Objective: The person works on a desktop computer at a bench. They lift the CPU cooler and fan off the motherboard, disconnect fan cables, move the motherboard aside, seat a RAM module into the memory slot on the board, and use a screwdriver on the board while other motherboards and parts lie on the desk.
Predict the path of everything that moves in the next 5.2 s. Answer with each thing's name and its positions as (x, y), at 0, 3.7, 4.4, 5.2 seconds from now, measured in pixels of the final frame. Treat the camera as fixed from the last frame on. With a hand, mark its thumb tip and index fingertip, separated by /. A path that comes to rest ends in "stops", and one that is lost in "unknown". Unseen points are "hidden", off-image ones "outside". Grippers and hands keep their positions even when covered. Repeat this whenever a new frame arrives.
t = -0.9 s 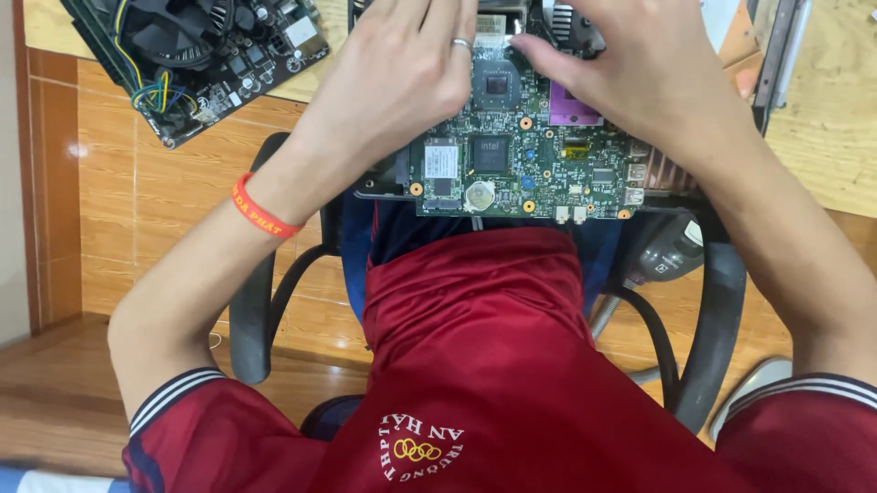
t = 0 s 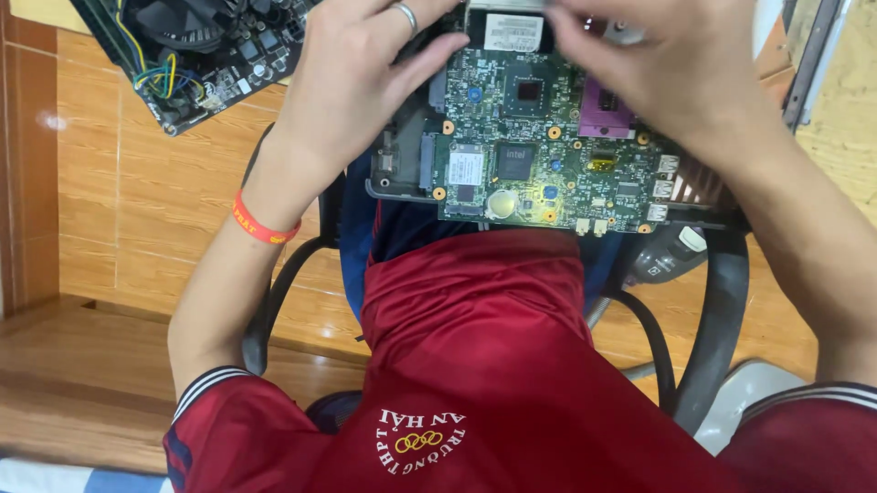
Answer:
left hand: (451, 45)/(452, 1) (485, 74)/(469, 18) unknown
right hand: (582, 30)/(562, 6) (579, 50)/(578, 23) (620, 33)/(618, 30) (618, 21)/(614, 11)

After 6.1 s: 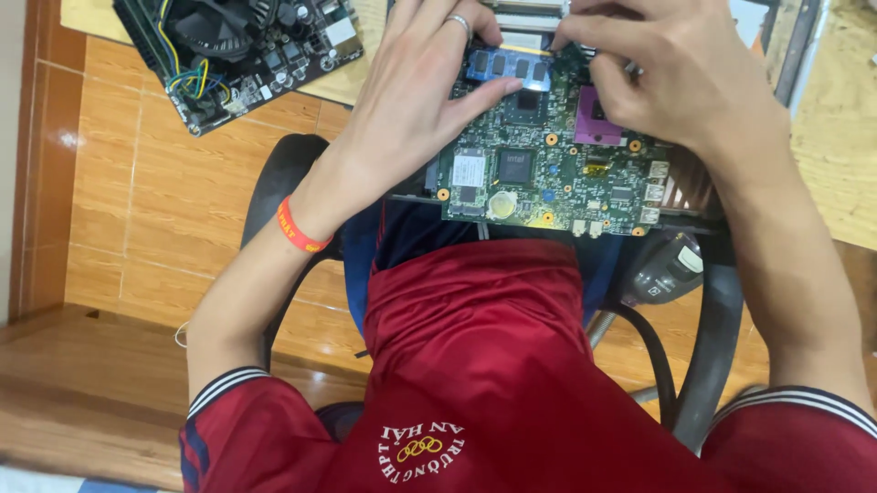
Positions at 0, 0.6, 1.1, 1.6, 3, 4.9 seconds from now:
left hand: (504, 86)/(476, 46) (512, 98)/(487, 45) (523, 96)/(517, 54) (536, 99)/(513, 55) (542, 91)/(526, 53) (472, 93)/(479, 11)
right hand: (621, 55)/(575, 45) (554, 101)/(574, 47) (572, 89)/(571, 45) (588, 62)/(576, 49) (606, 57)/(581, 46) (559, 96)/(567, 10)

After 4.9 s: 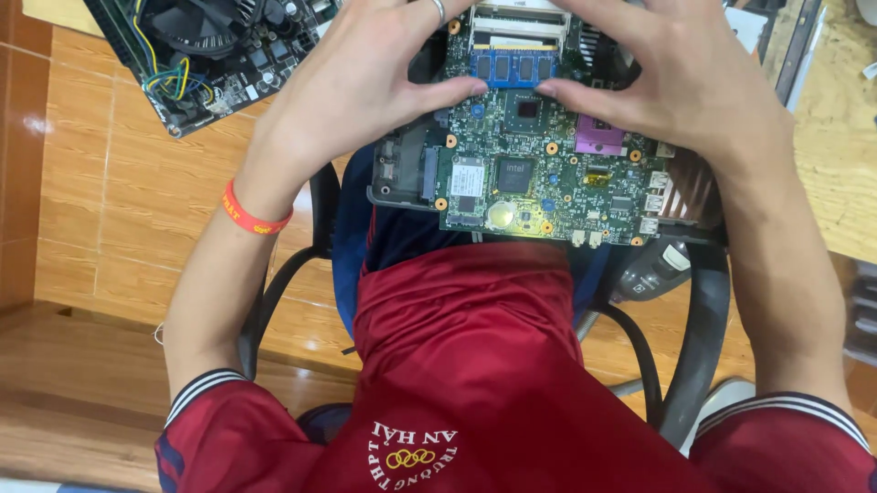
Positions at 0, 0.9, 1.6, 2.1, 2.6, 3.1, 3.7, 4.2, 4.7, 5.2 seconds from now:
blue RAM module: (513, 67) (515, 46) (514, 40) (518, 36) (516, 44) (523, 27) (525, 58) stops
blue RAM module: hidden hidden hidden outside outside outside outside (859, 169) outside hidden
green laptop motherboard: (548, 153) (548, 149) (548, 145) (552, 140) (550, 148) (562, 133) (566, 135) (571, 142) stops
right hand: (559, 91)/(571, 1) (547, 82)/(554, 17) (544, 73)/(541, 14) (554, 71)/outside (551, 74)/outside (568, 58)/outside outside (847, 185)/outside (876, 143)/outside (618, 91)/(609, 24)

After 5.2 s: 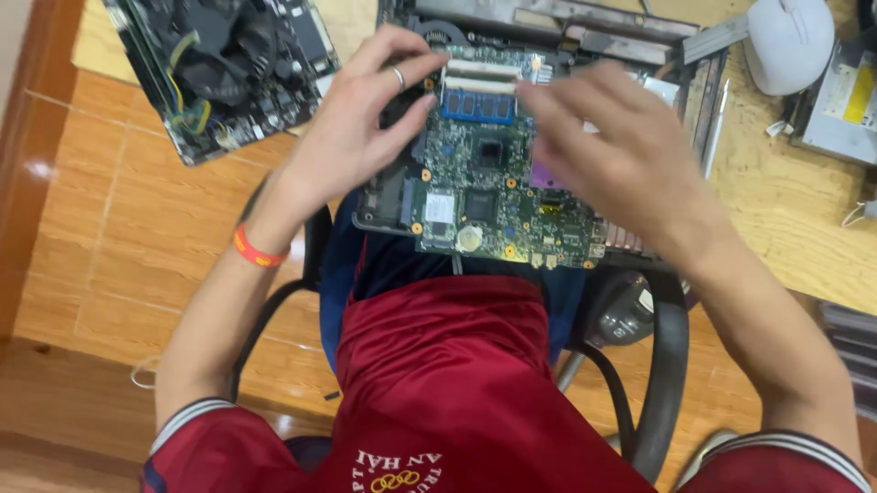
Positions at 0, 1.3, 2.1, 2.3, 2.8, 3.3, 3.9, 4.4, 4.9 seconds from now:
left hand: (429, 107)/(443, 59) (440, 133)/(437, 62) (437, 134)/(433, 64) (436, 133)/(432, 64) (441, 134)/(431, 60) (443, 129)/(434, 68) (440, 122)/(434, 74) (439, 120)/(432, 76) (441, 115)/(426, 83)
right hand: (544, 138)/(525, 87) (463, 134)/(464, 91) (452, 129)/(459, 91) (457, 130)/(462, 90) (497, 135)/(503, 59) (501, 135)/(501, 79) (507, 122)/(509, 80) (506, 122)/(507, 79) (493, 124)/(499, 85)

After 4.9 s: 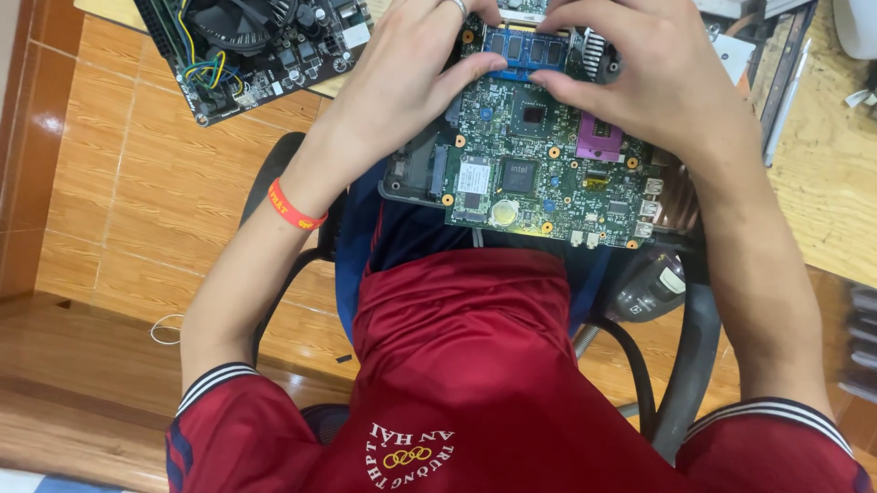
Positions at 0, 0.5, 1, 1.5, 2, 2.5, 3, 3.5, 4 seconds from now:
left hand: (492, 66)/(479, 26) (493, 60)/(479, 20) (493, 61)/(469, 21) (494, 58)/(495, 5) (506, 53)/outside (494, 62)/(494, 13) (498, 52)/(495, 1) (510, 143)/(519, 36) (482, 221)/(503, 111)
right hand: (551, 80)/(566, 31) (559, 68)/(573, 37) (553, 74)/(553, 25) (539, 73)/(549, 16) (541, 63)/(550, 17) (549, 74)/(567, 8) (557, 60)/(577, 13) unknown

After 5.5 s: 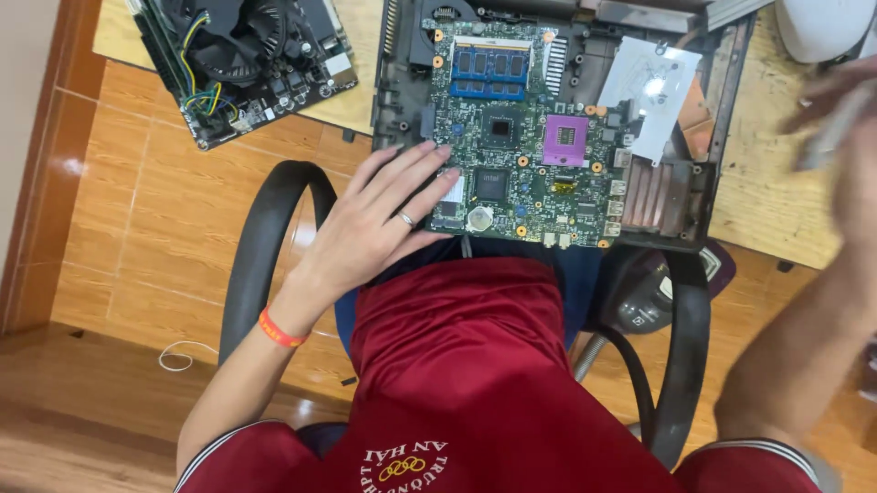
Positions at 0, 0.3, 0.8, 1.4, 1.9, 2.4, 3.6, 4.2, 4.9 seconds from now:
silver precision screwdriver: hidden (615, 146) (515, 144) (503, 143) (497, 140) (496, 148) (475, 137) (479, 155) (491, 166)
left hand: (445, 237)/(454, 170) (442, 235)/(451, 166) (437, 238)/(442, 175) (436, 236)/(450, 180) (436, 237)/(452, 184) (436, 237)/(452, 183) (438, 238)/(452, 183) (440, 237)/(454, 179) (481, 190)/(478, 127)

